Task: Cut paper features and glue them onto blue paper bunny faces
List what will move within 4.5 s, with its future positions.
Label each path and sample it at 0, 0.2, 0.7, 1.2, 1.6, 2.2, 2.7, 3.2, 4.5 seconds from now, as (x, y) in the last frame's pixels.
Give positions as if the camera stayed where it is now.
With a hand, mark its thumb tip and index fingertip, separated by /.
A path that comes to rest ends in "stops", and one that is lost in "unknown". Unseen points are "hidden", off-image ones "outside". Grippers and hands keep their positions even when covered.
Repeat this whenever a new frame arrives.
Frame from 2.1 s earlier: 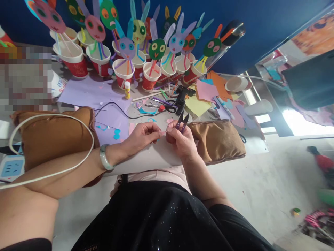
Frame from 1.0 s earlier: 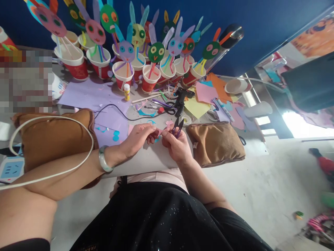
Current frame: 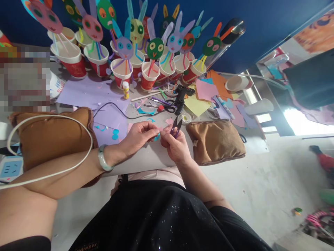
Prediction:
purple-handled thread snips: (176, 128) (184, 125) (181, 130) (182, 123) (181, 125) (200, 122) (202, 109) (213, 96) (225, 102)
small pink paper piece: (160, 131) (157, 123) (161, 132) hidden hidden hidden hidden hidden hidden
left hand: (162, 128)/(157, 133) (155, 123)/(152, 126) (161, 130)/(157, 135) (159, 129)/(155, 130) (162, 152)/(160, 154) (156, 150)/(157, 149) (156, 149)/(156, 149) stops
right hand: (162, 130)/(165, 134) (167, 127)/(171, 131) (164, 130)/(166, 135) (167, 124)/(169, 124) (169, 126)/(168, 123) (190, 118)/(186, 120) (195, 110)/(194, 112) (202, 100)/(209, 96) (217, 105)/(218, 102)

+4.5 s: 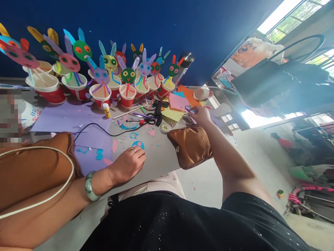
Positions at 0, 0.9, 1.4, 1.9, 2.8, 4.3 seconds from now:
purple-handled thread snips: (194, 110) (200, 104) (204, 100) (195, 114) (198, 107) (181, 147)
small lavender paper sheet: (195, 117) (195, 117) (195, 117) (191, 118) hidden (188, 118)
left hand: (143, 160)/(141, 163) (143, 160)/(141, 162) (143, 160)/(141, 162) (143, 160)/(142, 163) (146, 166)/(146, 162) (147, 165)/(143, 160)

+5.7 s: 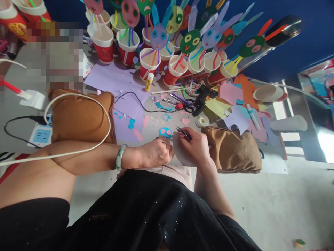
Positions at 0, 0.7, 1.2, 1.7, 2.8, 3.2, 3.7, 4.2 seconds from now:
purple-handled thread snips: (184, 135) (190, 122) (187, 114) (190, 117) (196, 123) stops
left hand: (166, 148)/(167, 146) (169, 152)/(170, 149) (171, 159)/(169, 159) (173, 157)/(170, 158) (176, 118)/(174, 122) (176, 124)/(173, 126) (175, 118)/(174, 126) (177, 124)/(174, 127)
right hand: (179, 134)/(177, 132) (187, 123)/(187, 119) (183, 114)/(184, 110) (183, 116)/(183, 119) (181, 125)/(182, 128) (180, 125)/(181, 129) (184, 124)/(182, 129) (183, 124)/(181, 129)

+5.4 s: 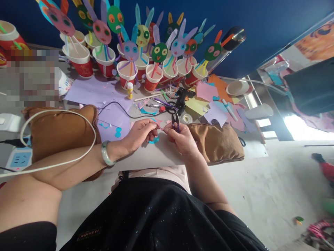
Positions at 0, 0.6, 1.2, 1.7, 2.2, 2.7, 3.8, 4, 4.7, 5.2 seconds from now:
purple-handled thread snips: (175, 123) (174, 124) (174, 125) (175, 125) (173, 124) (173, 122) (163, 129) (162, 129) (160, 128) (160, 127)
left hand: (156, 125)/(157, 130) (159, 129)/(156, 132) (158, 131)/(158, 132) (160, 132)/(158, 134) (160, 130)/(157, 133) (160, 129)/(157, 132) (160, 127)/(157, 130) stops
right hand: (164, 128)/(166, 132) (163, 129)/(165, 134) (164, 129)/(166, 133) (163, 128)/(165, 133) (162, 129)/(165, 134) (161, 127)/(164, 132) (166, 125)/(160, 137) stops

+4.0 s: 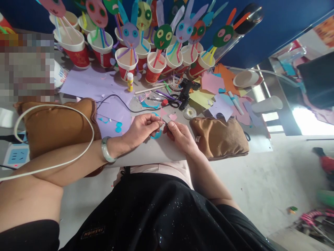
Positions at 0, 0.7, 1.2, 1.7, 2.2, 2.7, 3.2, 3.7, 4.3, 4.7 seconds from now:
purple-handled thread snips: (165, 123) (163, 123) (163, 122) (162, 121) (162, 121) (163, 123) (174, 117) (172, 115) (175, 115) (179, 119)
left hand: (163, 122)/(159, 125) (163, 121)/(159, 126) (162, 120)/(159, 125) (161, 120)/(158, 124) (161, 120)/(158, 123) (162, 121)/(158, 125) (162, 119)/(160, 123) (161, 120)/(159, 123) (161, 119)/(159, 124) (161, 114)/(156, 118)
right hand: (169, 120)/(164, 133) (166, 120)/(164, 132) (165, 119)/(162, 131) (164, 119)/(162, 131) (164, 118)/(162, 131) (166, 118)/(162, 132) (162, 120)/(166, 124) (161, 119)/(166, 126) (164, 118)/(167, 125) (167, 120)/(171, 125)

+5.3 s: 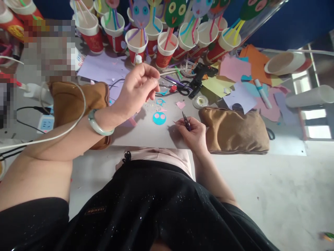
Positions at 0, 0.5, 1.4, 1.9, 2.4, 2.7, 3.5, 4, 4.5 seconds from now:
purple-handled thread snips: (186, 122) (180, 125) (180, 129) (181, 127) (181, 121) (181, 119) (175, 122) (175, 114) (178, 114)
small pink paper piece: (174, 122) hidden hidden hidden (169, 124) (170, 124) (166, 127) (165, 121) (166, 120)
left hand: (157, 82)/(157, 81) (153, 121)/(157, 117) (165, 140)/(163, 126) (166, 144)/(164, 128) (164, 143)/(162, 131) (164, 143)/(163, 130) (162, 126)/(163, 128) (162, 120)/(161, 124) (166, 119)/(165, 123)
right hand: (177, 124)/(177, 124) (175, 126)/(175, 128) (177, 129)/(175, 130) (175, 127)/(175, 129) (172, 123)/(172, 126) (172, 121)/(173, 125) (166, 124)/(170, 130) (168, 117)/(167, 125) (167, 117)/(170, 124)

